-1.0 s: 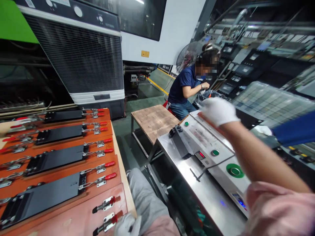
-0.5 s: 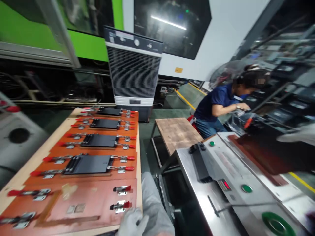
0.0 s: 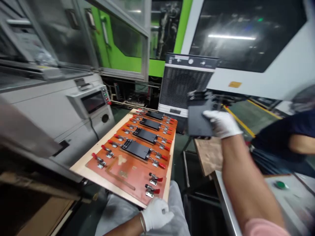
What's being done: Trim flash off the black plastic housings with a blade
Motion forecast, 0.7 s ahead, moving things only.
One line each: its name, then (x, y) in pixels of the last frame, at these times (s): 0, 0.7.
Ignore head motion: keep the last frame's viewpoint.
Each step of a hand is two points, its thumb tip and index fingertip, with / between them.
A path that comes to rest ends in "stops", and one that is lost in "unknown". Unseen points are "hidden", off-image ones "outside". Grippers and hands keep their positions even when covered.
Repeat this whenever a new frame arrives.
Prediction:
black plastic housing: (200, 116) (128, 175)
left hand: (170, 214)/(165, 220) (115, 229)/outside
right hand: (187, 113)/(187, 116) (126, 167)/(129, 168)

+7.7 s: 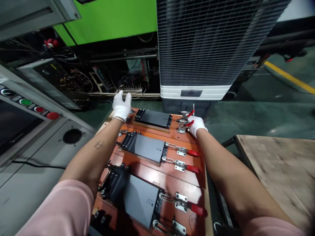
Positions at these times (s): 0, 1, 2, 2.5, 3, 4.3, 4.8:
black plastic housing: (153, 119) (169, 174) hidden hidden hidden hidden hidden
left hand: (131, 95)/(127, 92) (163, 173)/(174, 162) unknown

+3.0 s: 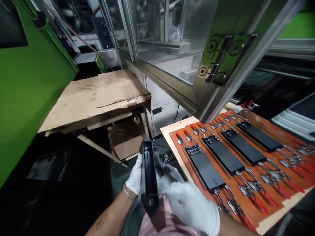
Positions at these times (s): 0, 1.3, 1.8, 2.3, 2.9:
black plastic housing: (149, 178) (155, 184) (156, 181) (161, 176) hidden
thin metal trimming blade: (161, 194) (175, 156) (160, 190) (169, 155) (164, 168)
left hand: (143, 156)/(150, 163) (154, 166)/(158, 177) (153, 158)/(159, 166) (155, 160)/(158, 158) unknown
right hand: (170, 188)/(173, 200) (184, 156)/(185, 162) (172, 191)/(172, 196) (174, 152)/(170, 158) (172, 168)/(172, 175)

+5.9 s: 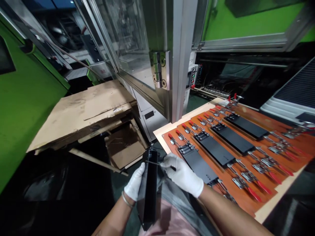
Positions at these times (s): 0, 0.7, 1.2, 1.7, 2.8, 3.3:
black plastic housing: (149, 187) (151, 180) (154, 171) hidden (146, 163) (149, 164)
thin metal trimming blade: (160, 165) (161, 168) (169, 197) (164, 194) (161, 187) (166, 185)
left hand: (146, 161)/(153, 167) (148, 156)/(158, 159) (147, 151)/(155, 153) unknown
right hand: (166, 167)/(162, 171) (169, 170)/(164, 174) (175, 194)/(172, 200) (172, 188)/(169, 196) (170, 188)/(165, 195) (173, 187)/(170, 196)

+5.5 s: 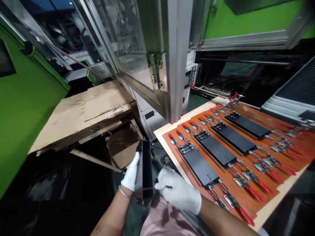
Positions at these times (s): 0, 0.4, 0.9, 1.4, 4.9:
black plastic housing: (144, 170) (144, 167) (149, 165) (150, 165) hidden
thin metal trimming blade: (154, 187) (154, 189) (159, 192) (160, 191) (165, 170)
left hand: (138, 153)/(144, 153) (138, 149)/(143, 150) (144, 149)/(150, 150) (145, 150)/(151, 148) unknown
right hand: (160, 183)/(162, 192) (159, 182)/(157, 188) (165, 191)/(161, 198) (169, 188)/(164, 195) (173, 171)/(167, 172)

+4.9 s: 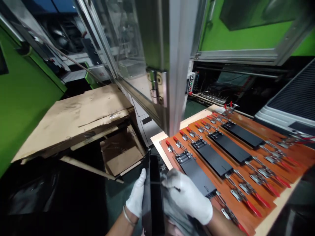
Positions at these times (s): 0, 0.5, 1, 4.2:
thin metal trimming blade: (161, 184) (154, 185) (147, 185) (161, 182)
right hand: (170, 184)/(163, 186) (133, 131)/(133, 132) (153, 186)/(151, 191) (173, 192)/(164, 195)

